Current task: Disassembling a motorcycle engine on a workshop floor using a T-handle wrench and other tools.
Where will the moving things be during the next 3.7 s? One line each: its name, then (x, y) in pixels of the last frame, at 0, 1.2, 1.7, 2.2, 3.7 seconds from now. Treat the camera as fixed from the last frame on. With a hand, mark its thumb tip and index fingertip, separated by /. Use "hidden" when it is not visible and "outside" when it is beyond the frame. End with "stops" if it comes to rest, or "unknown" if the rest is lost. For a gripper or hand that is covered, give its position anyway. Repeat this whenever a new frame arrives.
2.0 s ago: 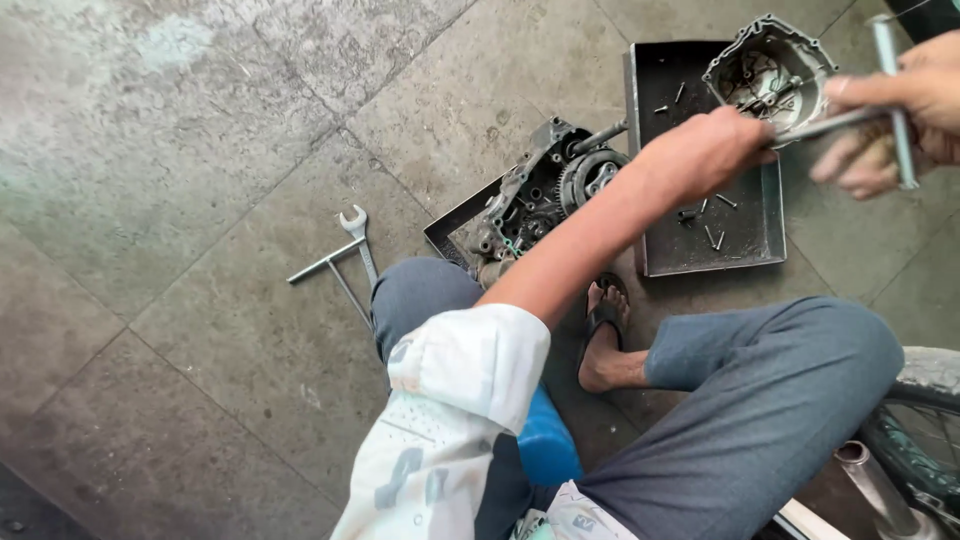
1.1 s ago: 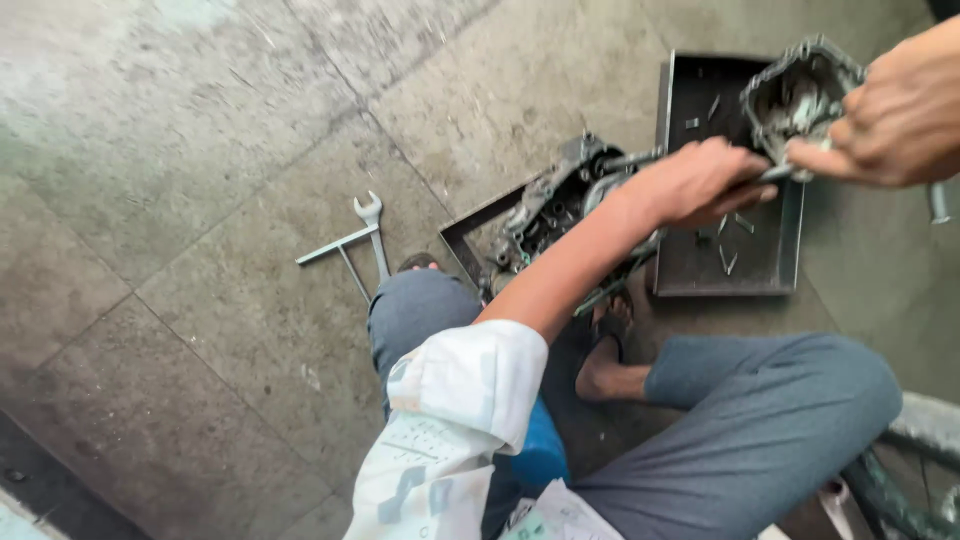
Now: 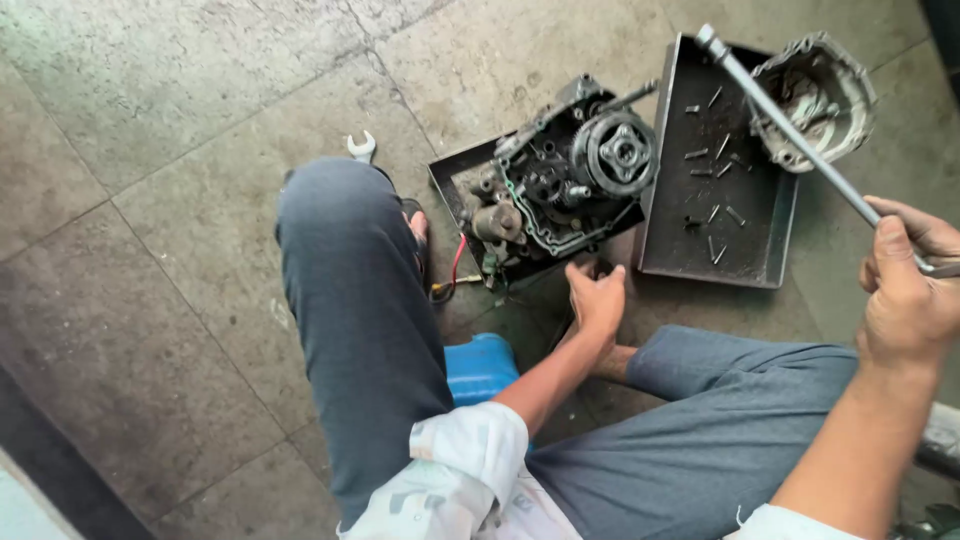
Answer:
long steel T-handle socket wrench: (818, 162) (808, 134) (828, 125) (850, 138) hidden
left hand: (619, 268)/(584, 265) (604, 278)/(588, 274) (617, 268)/(605, 273) (639, 271)/(613, 276) (643, 273)/(619, 290)
right hand: (882, 222)/(870, 211) (917, 134)/(907, 140) (924, 118)/(903, 125) outside unknown

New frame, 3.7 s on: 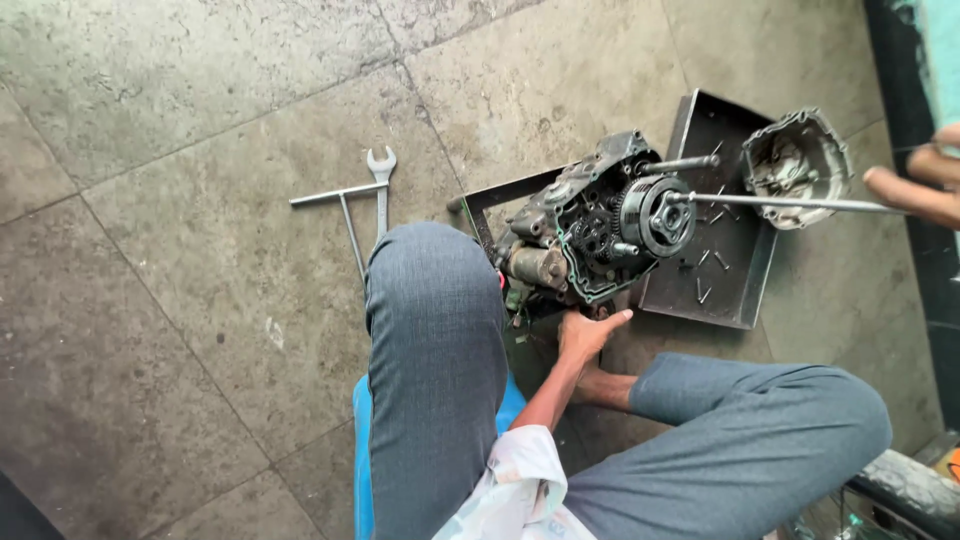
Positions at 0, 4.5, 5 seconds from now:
left hand: (626, 313)/(597, 324) (611, 318)/(581, 308) (606, 313)/(583, 314)

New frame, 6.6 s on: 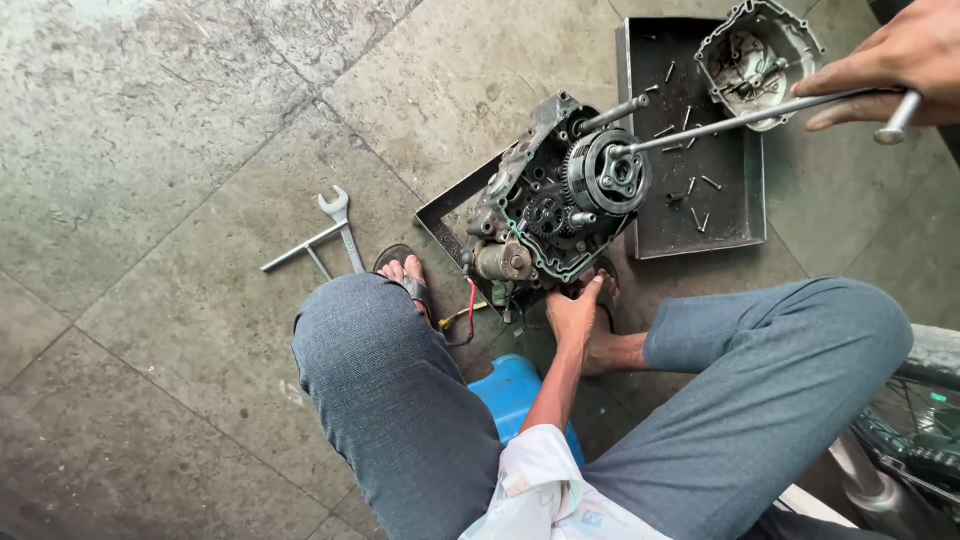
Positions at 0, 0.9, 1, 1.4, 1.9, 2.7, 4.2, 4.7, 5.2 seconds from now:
long steel T-handle socket wrench: (758, 117) (723, 103) (752, 57) (759, 83) (739, 93) (719, 84) (714, 96) (699, 125) (694, 106)
left hand: (601, 278)/(583, 276) (703, 126)/(687, 123) (706, 95)/(702, 90) (701, 107)/(714, 87) (728, 106)/(707, 95) (718, 106)/(679, 113) (688, 118)/(660, 124) (678, 136)/(670, 133) (639, 147)/(647, 130)
right hand: (841, 123)/(808, 92) (813, 71)/(814, 2) (827, 97)/(775, 58) (833, 49)/(792, 8) (801, 63)/(738, 51) unknown

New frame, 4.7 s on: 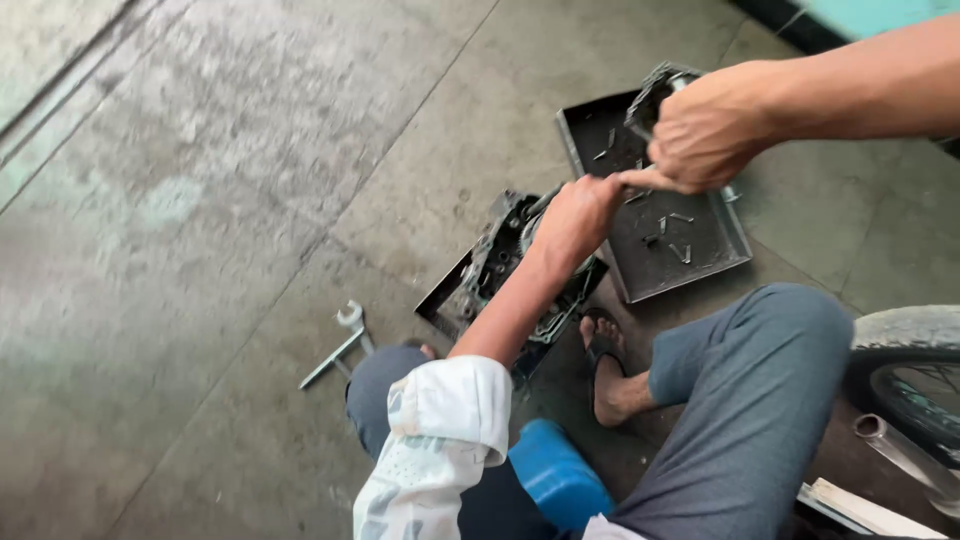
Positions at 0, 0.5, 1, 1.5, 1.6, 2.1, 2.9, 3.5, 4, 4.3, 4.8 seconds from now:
long steel T-handle socket wrench: (630, 177) (618, 166) (614, 164) (602, 188) (599, 182) (619, 172) (634, 177) (626, 187) (689, 225) (647, 192) (648, 216)
left hand: (619, 189)/(613, 188) (595, 205)/(597, 190) (602, 192)/(588, 198) (595, 201)/(577, 212) (593, 203)/(577, 214) (589, 178)/(572, 70) (654, 157)/(678, 192) (607, 119)/(647, 66) (738, 206)/(723, 221) (705, 190)/(704, 204) (652, 221)/(646, 208)
right hand: (687, 171)/(630, 159) (629, 152)/(640, 167) (603, 87)/(634, 79) (646, 156)/(619, 141) (642, 138)/(619, 101) (659, 163)/(647, 120) (630, 105)/(596, 79) (646, 170)/(652, 147) (675, 154)/(662, 152) (670, 128)/(661, 137) (704, 191)/(664, 199)

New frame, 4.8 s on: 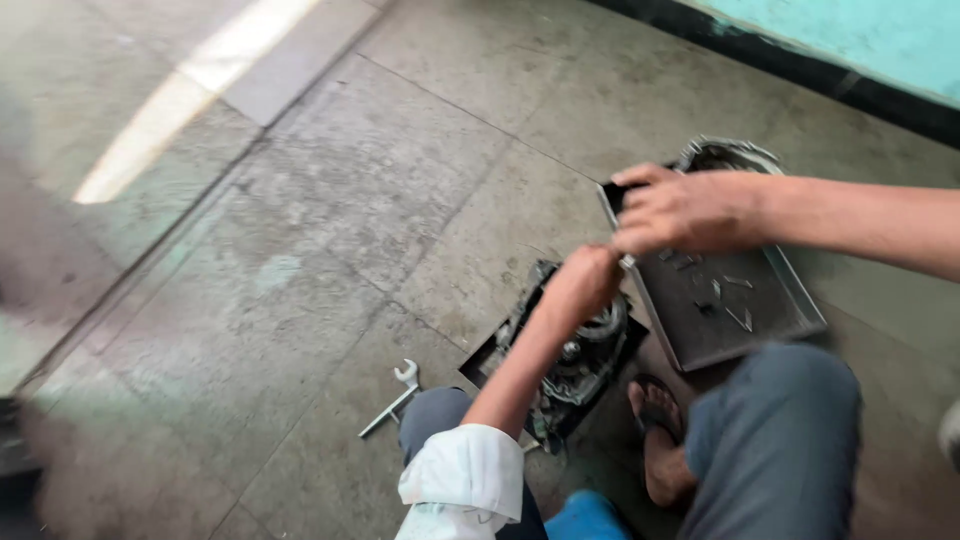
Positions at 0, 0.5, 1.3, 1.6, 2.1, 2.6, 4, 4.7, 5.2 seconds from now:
long steel T-handle socket wrench: (618, 262) (617, 241) (615, 232) (602, 240) (622, 224) (599, 246) (621, 224) (623, 214) (608, 219)
left hand: (630, 268)/(625, 257) (605, 260)/(608, 249) (608, 249)/(604, 252) (604, 256)/(602, 256) (615, 249)/(605, 251) (613, 252)/(603, 258) (582, 182)/(574, 100) (619, 189)/(646, 213) (597, 165)/(580, 160)
right hand: (658, 238)/(618, 245) (622, 251)/(620, 190) (627, 218)/(637, 172) (656, 238)/(589, 232) (656, 175)/(651, 161) (628, 240)/(608, 238) (659, 191)/(619, 168) (620, 139)/(610, 118) (610, 184)/(618, 194)

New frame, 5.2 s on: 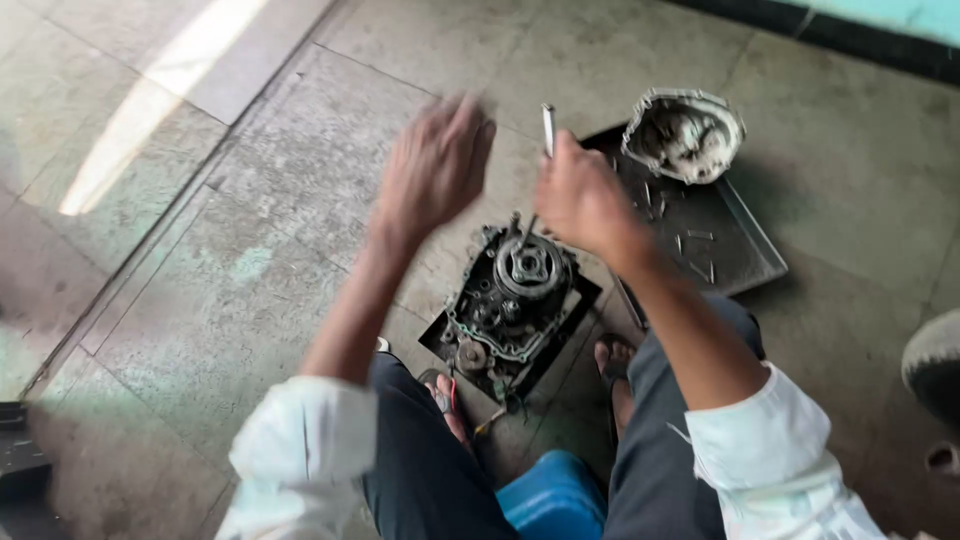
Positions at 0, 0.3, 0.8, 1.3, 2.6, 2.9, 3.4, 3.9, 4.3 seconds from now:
long steel T-handle socket wrench: (542, 195) (525, 183) (519, 194) (514, 184) (534, 189) (565, 151) (523, 188) (538, 174) (539, 196)
left hand: (508, 143)/(496, 139) (534, 102)/(488, 140) (499, 189)/(519, 228) (512, 185)/(543, 204) (549, 180)/(541, 197) (576, 194)/(550, 157) (531, 108)/(522, 109) (509, 127)/(512, 120) (520, 125)/(531, 134)
right hand: (538, 159)/(551, 168) (542, 183)/(541, 159) (542, 130)/(548, 140) (514, 124)/(517, 146) (526, 106)/(519, 69) (548, 122)/(552, 138) (546, 162)/(552, 177) (564, 102)/(560, 80) (536, 150)/(534, 141)

